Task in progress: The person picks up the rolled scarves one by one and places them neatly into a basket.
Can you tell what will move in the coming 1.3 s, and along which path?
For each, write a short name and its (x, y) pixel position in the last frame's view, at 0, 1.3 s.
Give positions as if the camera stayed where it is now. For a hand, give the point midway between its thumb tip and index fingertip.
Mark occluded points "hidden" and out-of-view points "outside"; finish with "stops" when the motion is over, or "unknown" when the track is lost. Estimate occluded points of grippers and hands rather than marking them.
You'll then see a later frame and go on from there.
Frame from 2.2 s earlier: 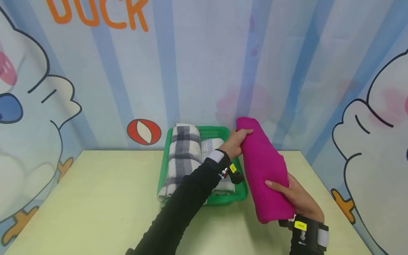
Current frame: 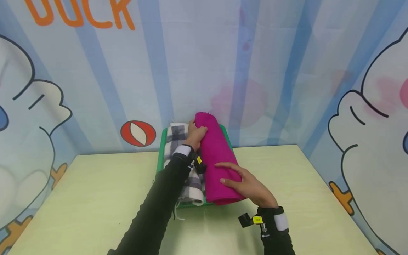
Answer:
left hand: (201, 123) (213, 136)
right hand: (217, 169) (211, 179)

